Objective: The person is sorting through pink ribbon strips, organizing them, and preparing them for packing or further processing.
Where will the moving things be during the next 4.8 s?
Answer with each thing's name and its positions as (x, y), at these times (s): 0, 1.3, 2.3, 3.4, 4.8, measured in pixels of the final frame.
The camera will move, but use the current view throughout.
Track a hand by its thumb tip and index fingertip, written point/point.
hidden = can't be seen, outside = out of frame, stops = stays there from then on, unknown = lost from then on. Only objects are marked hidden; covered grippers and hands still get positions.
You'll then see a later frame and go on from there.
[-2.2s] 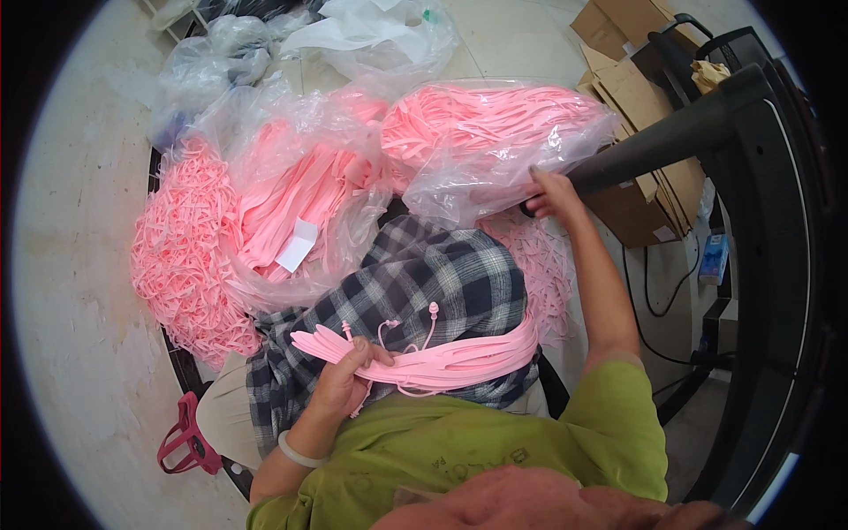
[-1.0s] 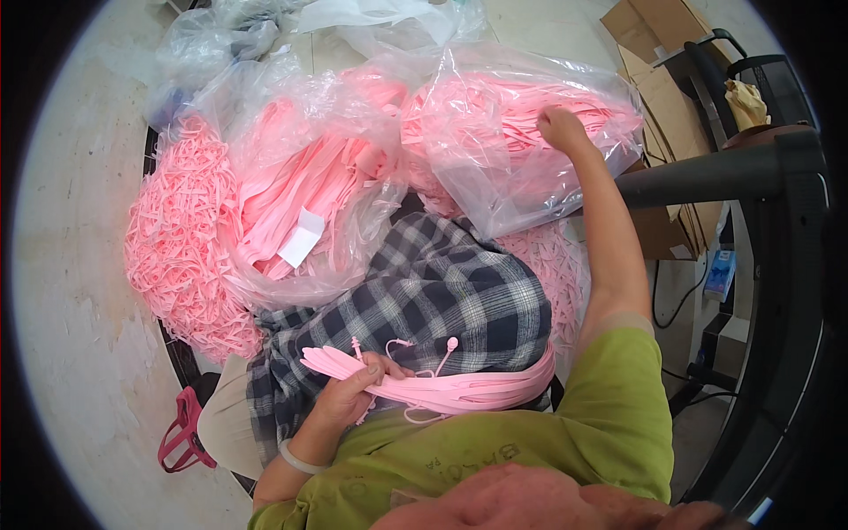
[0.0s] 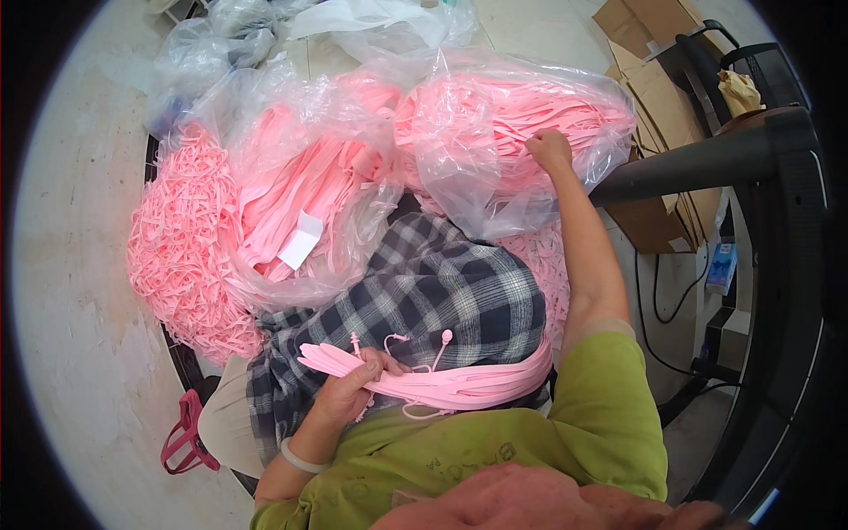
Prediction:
bundle of pink ribbon strips: (441, 388) (445, 414) (460, 218) (559, 121) (503, 90)
clear plastic bag of pink ribbons: (511, 140) (512, 135) (512, 135) (512, 135) (501, 115)
left hand: (373, 362)/(375, 374) (405, 477)/(406, 472) (282, 239)/(303, 270) (517, 123)/(518, 132) (448, 52)/(417, 38)
right hand: (529, 139)/(536, 142) (561, 395)/(466, 347) (583, 118)/(579, 118) (622, 72)/(625, 76) (610, 76)/(622, 79)

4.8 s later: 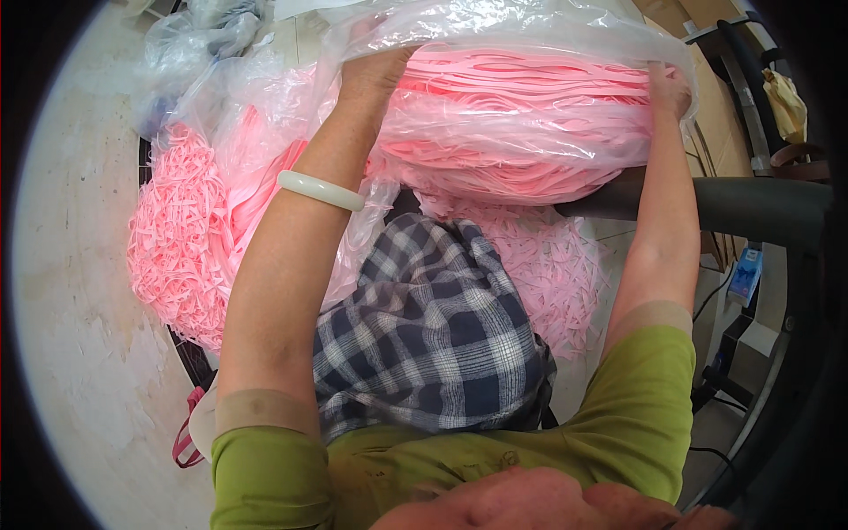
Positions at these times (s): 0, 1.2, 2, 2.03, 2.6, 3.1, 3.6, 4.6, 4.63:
bundle of pink ribbon strips: (523, 72) (508, 77) (538, 82) (542, 84) (554, 91) (496, 144) stops
clear plastic bag of pink ribbons: (517, 106) (499, 113) (500, 112) (504, 114) (519, 113) (504, 114) (516, 109) (521, 120) (521, 119)
left hand: (442, 29)/(405, 11) (415, 45)/(384, 16) (318, 49)/(324, 47) (309, 38)/(319, 33) outside outside/(311, 4) (334, 69)/(343, 60) (352, 125)/(360, 86) (352, 124)/(361, 86)
right hand: (655, 63)/(667, 68) (532, 95)/(535, 63) (431, 88)/(420, 60) (432, 83)/(419, 56) (424, 85)/(409, 70) (464, 87)/(471, 63) (608, 167)/(619, 149) (637, 122)/(637, 121) (638, 119)/(637, 118)

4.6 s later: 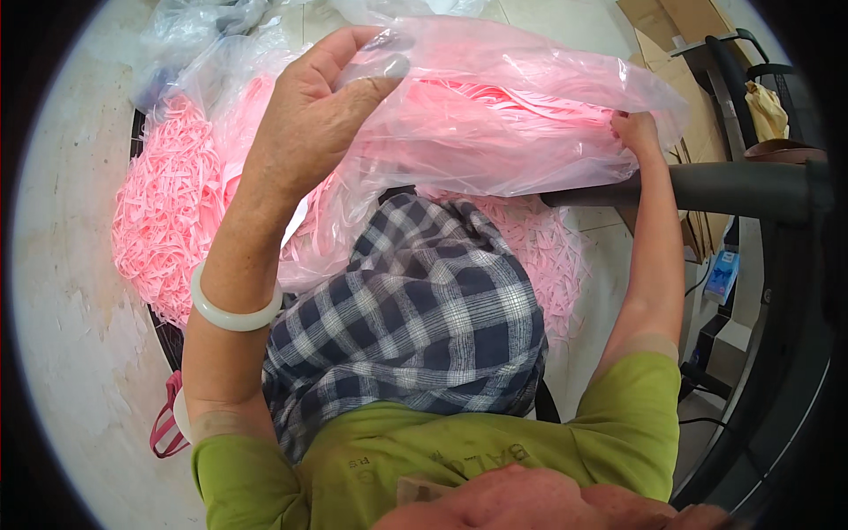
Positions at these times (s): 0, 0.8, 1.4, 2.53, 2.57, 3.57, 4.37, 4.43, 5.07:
clear plastic bag of pink ribbons: (510, 111) (507, 118) (527, 101) stops
clear plastic bag of pink fabric sheets: (318, 199) (318, 199) (318, 199) (301, 178) (303, 177) (311, 187) stops
white paper slip: (295, 219) (295, 219) (295, 219) (295, 219) (295, 219) (292, 210) (282, 230) stops
pink sheet of joined ribbon strips: hidden hidden (294, 165) (294, 165) (294, 165) (306, 164) (278, 171) (273, 172) (239, 191)
left hand: (400, 72)/(403, 47) (329, 98)/(334, 66) (343, 252)/(340, 244) (326, 256)/(325, 256) (326, 252)/(325, 252) (282, 218)/(272, 204) (239, 217)/(241, 208) (235, 218)/(237, 207) (185, 207)/(183, 191)
right hand: (619, 114)/(619, 114) (577, 191)/(578, 187) (412, 281)/(405, 265) (382, 134)/(379, 125) (383, 132)/(381, 125) (370, 130)/(367, 118) (323, 157)/(307, 129) (314, 163)/(293, 134) (244, 151)/(249, 141)

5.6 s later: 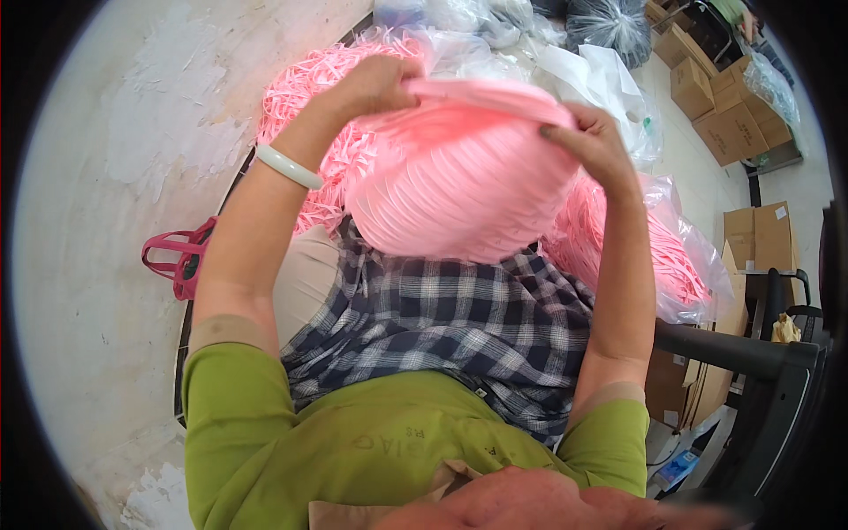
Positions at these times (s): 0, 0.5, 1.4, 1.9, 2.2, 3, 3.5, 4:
pink sheet of joined ribbon strips: (460, 172) (436, 166) (409, 187) (389, 185) (389, 191) (431, 361) (429, 334) (431, 328)
green-handled needle tool: hidden hidden hidden hidden hidden (507, 452) (501, 445) (593, 409)
left hand: (414, 102)/(411, 88) (382, 131)/(377, 124) (325, 142)/(333, 133) (269, 154)/(288, 142) (260, 173)/(285, 159) (270, 395)/(277, 385) (286, 408)/(295, 398) (289, 395)/(292, 379)
right hand: (543, 134)/(540, 124) (508, 186)/(497, 159) (486, 213)/(480, 196) (513, 196)/(517, 193) (518, 174)/(529, 177) (572, 405)/(578, 401) (514, 450)/(517, 444) (578, 410)/(579, 402)

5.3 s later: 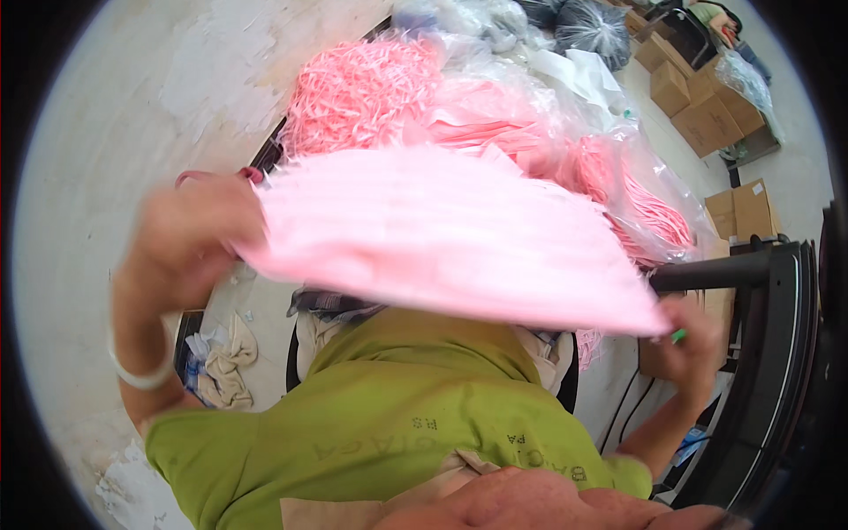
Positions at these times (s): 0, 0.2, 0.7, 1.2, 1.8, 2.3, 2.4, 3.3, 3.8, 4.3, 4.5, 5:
pink sheet of joined ribbon strips: (444, 238) (435, 254) (434, 255) (430, 252) (421, 226) (410, 226) (410, 232) (414, 234) (411, 236) (408, 226) (410, 232) (425, 239)
green-handled needle tool: (677, 337) (563, 358) (665, 276) (489, 92) (462, 126) (443, 133) (431, 127) (410, 154) (396, 162) (421, 68) (426, 82) (393, 190)
left hand: (233, 234)/(247, 234) (303, 327)/(311, 319) (354, 174)/(359, 167) (437, 156)/(420, 173) (363, 155)/(367, 150) (348, 169)/(353, 148) (340, 178)/(341, 156) (343, 167)/(334, 159) (347, 168)/(337, 158) (349, 167)/(350, 141) (348, 167)/(348, 138) (333, 157)/(344, 154)
right hand: (664, 325)/(667, 306) (564, 367)/(564, 353) (642, 266)/(631, 266) (482, 79)/(469, 96) (439, 137)/(437, 127) (406, 148)/(403, 145) (391, 145)/(388, 141) (370, 160)/(368, 155) (362, 155)/(362, 150) (394, 83)/(389, 87) (381, 107)/(379, 111) (354, 162)/(355, 160)

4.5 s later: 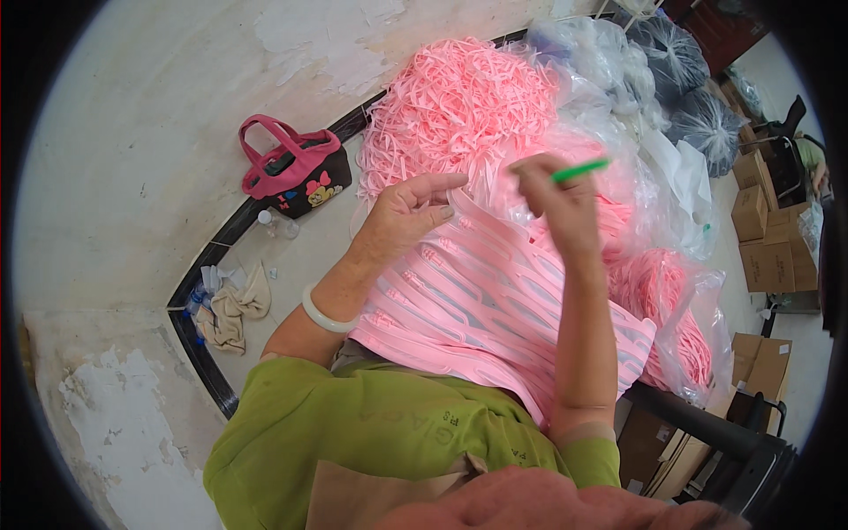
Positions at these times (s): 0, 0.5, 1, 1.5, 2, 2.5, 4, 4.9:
pink sheet of joined ribbon strips: (484, 305) (495, 318) (478, 296) (478, 303) (473, 307) (476, 307) (470, 314) (461, 321)
green-handled needle tool: (572, 172) (489, 267) (642, 191) (526, 226) (515, 241) (501, 249) (720, 275) (487, 267)
thin pink edge strip: hidden (453, 199) (555, 175) hidden hidden hidden hidden hidden
long thin pink strip: hidden hidden hidden hidden hidden (431, 201) (598, 233) hidden
left hand: (452, 214)/(463, 181) (439, 192)/(450, 193) (393, 166)/(404, 170) (428, 208)/(435, 201) (428, 214)/(436, 197) (424, 215)/(419, 210) (402, 212)/(414, 183) (397, 246)/(400, 235)
right hand: (515, 173)/(510, 173) (462, 216)/(466, 217) (599, 148)/(592, 149) (491, 198)/(470, 214) (483, 208)/(465, 213) (464, 215)/(456, 218) (691, 227)/(681, 220) (464, 237)/(440, 244)

